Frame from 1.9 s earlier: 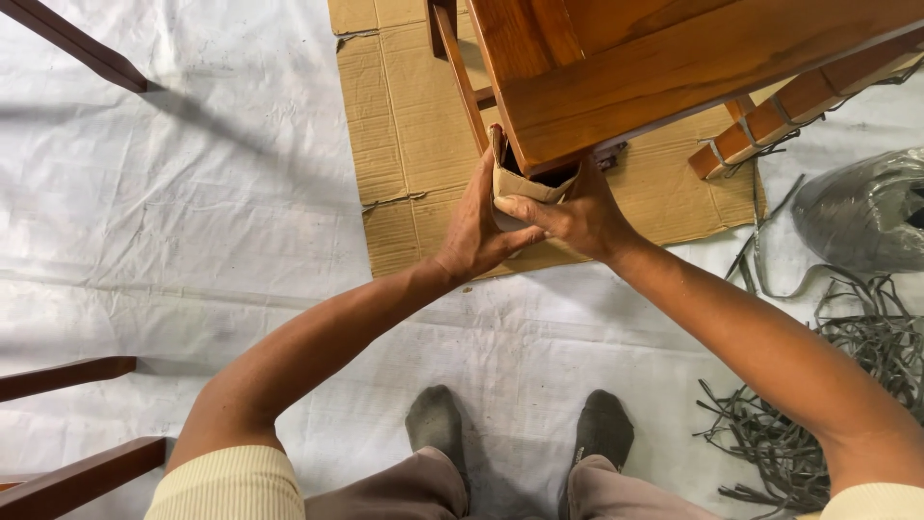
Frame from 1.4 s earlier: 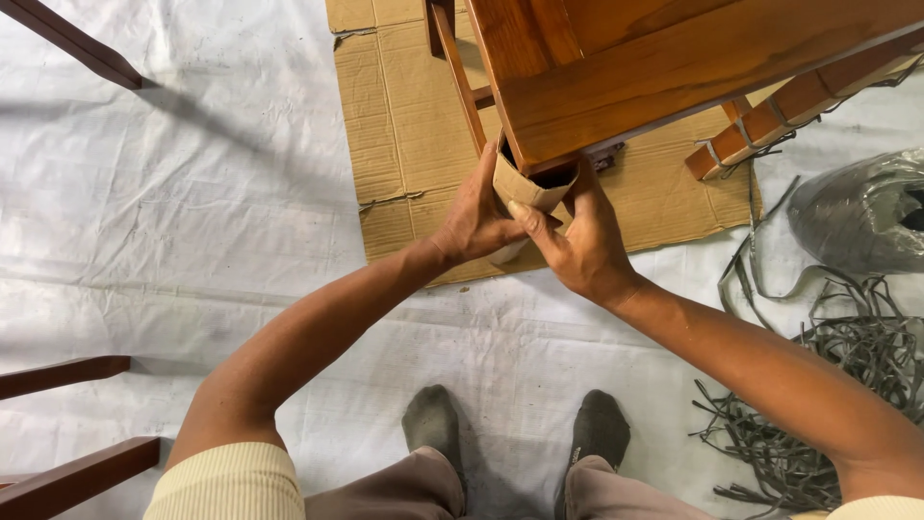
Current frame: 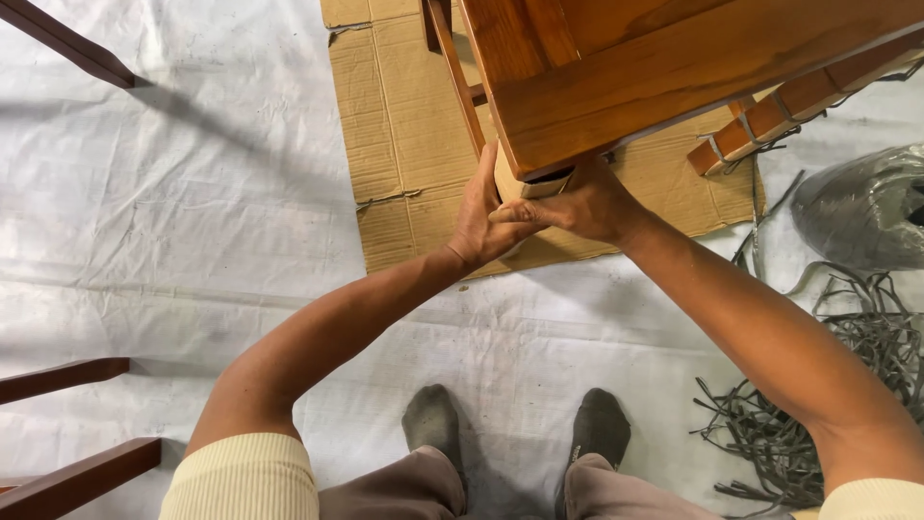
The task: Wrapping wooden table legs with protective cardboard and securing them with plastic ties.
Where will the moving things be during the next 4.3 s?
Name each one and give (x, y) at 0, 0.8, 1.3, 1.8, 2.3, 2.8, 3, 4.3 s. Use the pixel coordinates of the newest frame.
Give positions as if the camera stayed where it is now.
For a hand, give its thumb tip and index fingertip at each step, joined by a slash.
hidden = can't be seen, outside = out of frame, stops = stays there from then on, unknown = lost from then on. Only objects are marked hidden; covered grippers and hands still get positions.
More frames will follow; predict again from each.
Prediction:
folded brown cardboard sleeve: (520, 192) (520, 196) (522, 188) (517, 188) (518, 189) (515, 199) (511, 207) (521, 213)
left hand: (561, 219)/(525, 129) (544, 221)/(511, 143) (544, 205)/(494, 140) (522, 206)/(527, 145) (515, 202)/(539, 170) (524, 237)/(499, 168) (504, 252)/(465, 203) (650, 384)/(645, 371)
right hand: (506, 210)/(524, 152) (504, 207)/(547, 149) (486, 197)/(518, 155) (474, 191)/(509, 151) (469, 196)/(514, 153) (477, 219)/(529, 153) (494, 235)/(540, 166) (837, 431)/(837, 427)

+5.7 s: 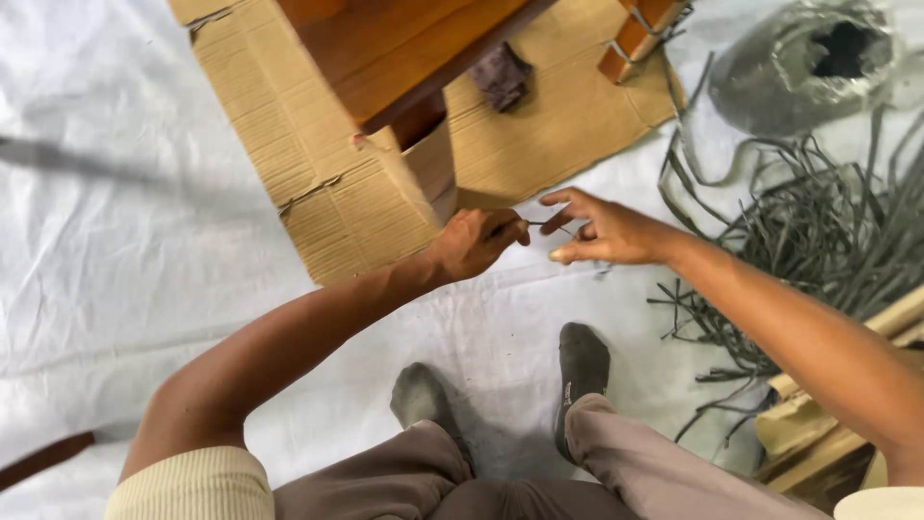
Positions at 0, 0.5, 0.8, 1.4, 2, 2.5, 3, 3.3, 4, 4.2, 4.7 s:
folded brown cardboard sleeve: (422, 173) (422, 173) (407, 154) (400, 128) (409, 130) (407, 129) (402, 128) (390, 138) stops
dark gray plastic tie: (549, 225) (481, 157) (454, 153) (443, 145) (473, 131) (466, 159) (431, 160) (320, 94) (339, 124) (351, 133) (370, 124)
left hand: (521, 229)/(519, 244) (423, 215)/(415, 210) (409, 175)/(370, 150) (425, 150)/(349, 83) (449, 138)/(416, 100) (453, 143)/(412, 105) (447, 148)/(410, 93) (353, 147)/(338, 59) (338, 114)/(354, 119) (350, 120)/(361, 126) (375, 141)/(377, 142)
right hand: (558, 257)/(545, 204) (502, 154)/(494, 141) (413, 179)/(432, 116) (391, 151)/(402, 107) (469, 115)/(457, 101) (420, 119)/(404, 97) (357, 147)/(371, 90) (372, 138)/(367, 79) (356, 135)/(377, 96) (357, 129)/(385, 86) (438, 117)/(432, 125)

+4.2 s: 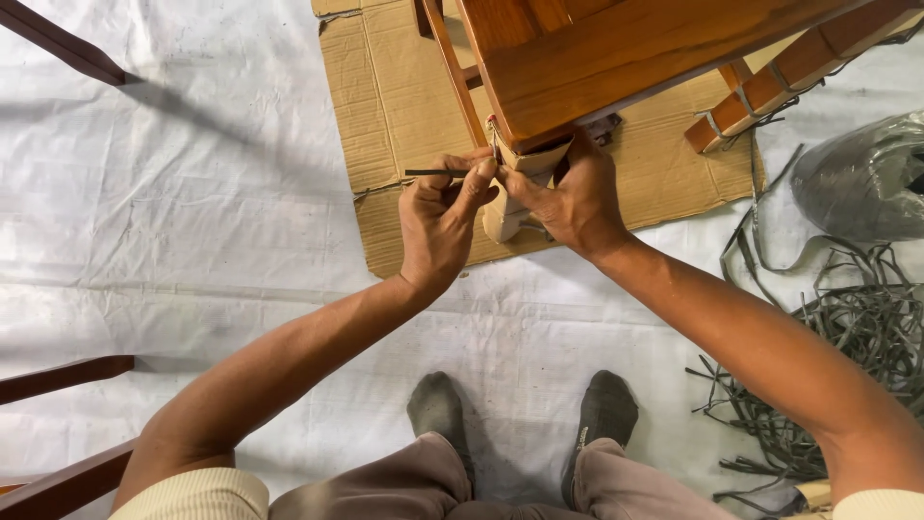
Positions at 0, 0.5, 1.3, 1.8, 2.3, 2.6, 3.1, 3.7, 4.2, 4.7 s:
dark gray plastic tie: (484, 170) (502, 165) (508, 180) (505, 189) (515, 179) (518, 176) (516, 181) (509, 181) (511, 176) (504, 184)
left hand: (490, 161)/(493, 165) (506, 184)/(504, 184) (510, 199)/(513, 202) (506, 223)/(503, 217) (491, 224)/(500, 212) (497, 196)/(497, 191) (502, 205)/(500, 198) (491, 189)/(504, 178) stops
right hand: (495, 171)/(525, 131) (571, 173)/(560, 178) (488, 248)/(495, 260) (528, 186)/(528, 185) (518, 192)/(517, 205) (524, 192)/(522, 207) (521, 202)/(517, 181) (518, 195)/(519, 192) (522, 182)/(531, 177) (516, 205)/(514, 200)

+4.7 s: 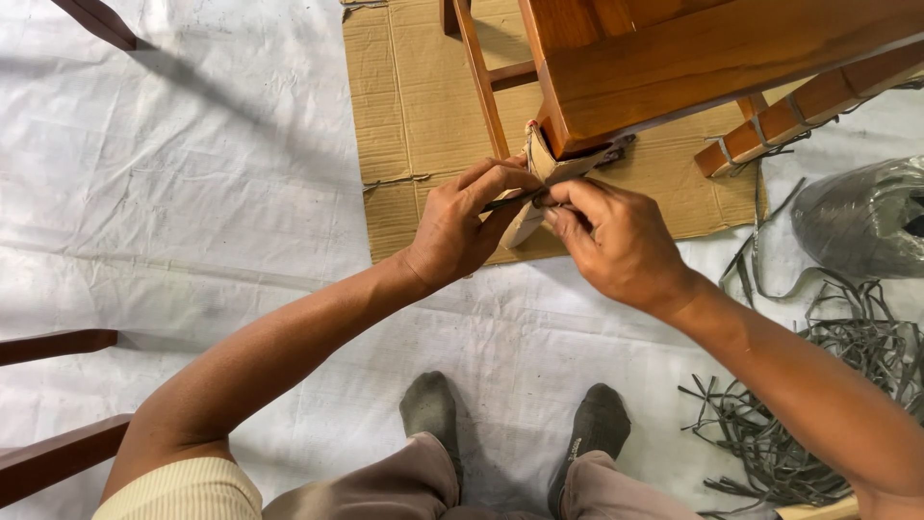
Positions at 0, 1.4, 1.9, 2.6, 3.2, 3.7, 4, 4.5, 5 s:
left hand: (529, 193)/(538, 184) (530, 218)/(532, 219) (520, 192)/(515, 203) (517, 141)/(506, 155) (519, 207)/(526, 203) (537, 205)/(545, 188) (525, 187)/(543, 183) (535, 183)/(542, 179) (529, 181)/(535, 181)
right hand: (550, 210)/(548, 205) (559, 214)/(550, 212) (581, 220)/(571, 193) (584, 217)/(565, 206) (574, 207)/(557, 188) (543, 199)/(539, 189) (551, 200)/(545, 199) (548, 206)/(541, 204) (548, 193)/(561, 188)

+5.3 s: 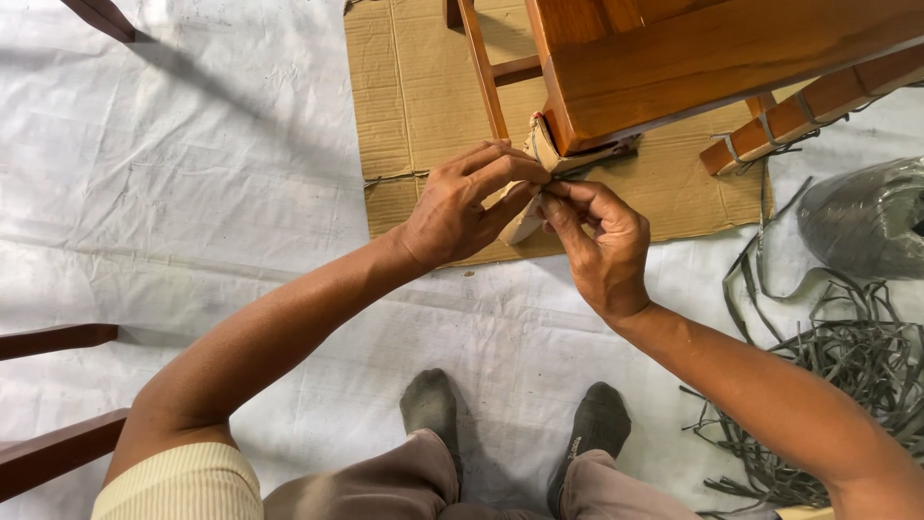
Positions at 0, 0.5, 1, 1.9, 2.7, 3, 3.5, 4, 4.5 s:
left hand: (533, 181)/(539, 183) (537, 203)/(535, 186) (536, 191)/(529, 176) (548, 179)/(542, 173) (551, 175)/(545, 168) (549, 196)/(527, 189) (555, 296)/(540, 288) (612, 356)/(607, 351) (612, 361)/(608, 358)
right hand: (541, 202)/(542, 195) (538, 209)/(530, 200) (537, 214)/(535, 202) (525, 225)/(530, 234) (517, 231)/(521, 241) (516, 248)/(520, 240) (594, 297)/(588, 291) (676, 363)/(675, 359) (792, 416)/(791, 411)

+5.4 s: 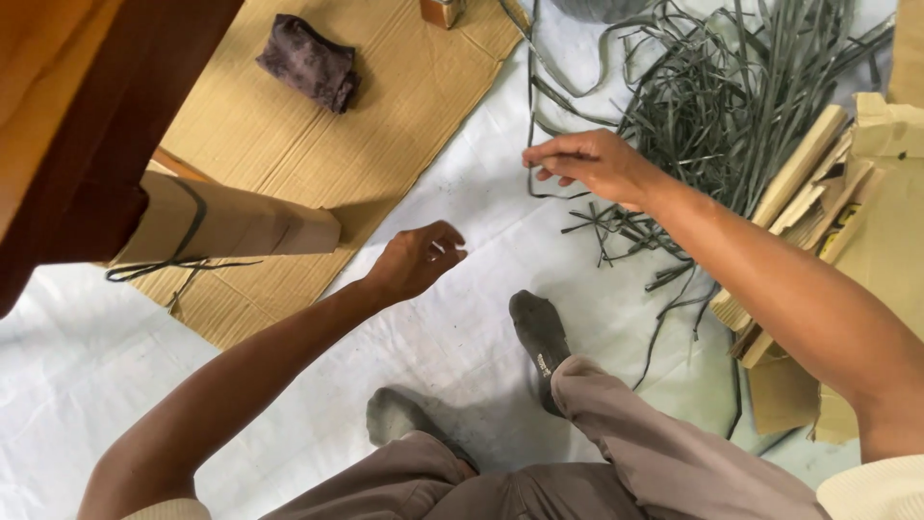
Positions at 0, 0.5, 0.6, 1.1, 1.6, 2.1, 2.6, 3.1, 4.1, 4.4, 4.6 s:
dark gray plastic tie: (531, 181) (409, 200) (374, 196) (315, 184) (235, 135) (246, 172) (117, 159) (156, 215) (208, 255) (205, 255) (212, 245)
left hand: (460, 257)/(461, 244) (424, 209)/(435, 217) (401, 214)/(411, 221) (257, 266)/(263, 263) (129, 186)/(86, 150) (128, 167)/(125, 138) (110, 174)/(142, 164) (128, 246)/(161, 238) (210, 250)/(228, 257) (198, 253)/(218, 265) (215, 249)/(225, 256)
right hand: (549, 165)/(527, 153) (429, 196)/(399, 163) (409, 214)/(391, 190) (347, 161)/(356, 166) (218, 118)/(224, 123) (177, 133)/(159, 133) (142, 144)/(131, 136) (235, 156)/(241, 168) (230, 275)/(256, 284) (235, 275)/(256, 289) (254, 273)/(261, 272)

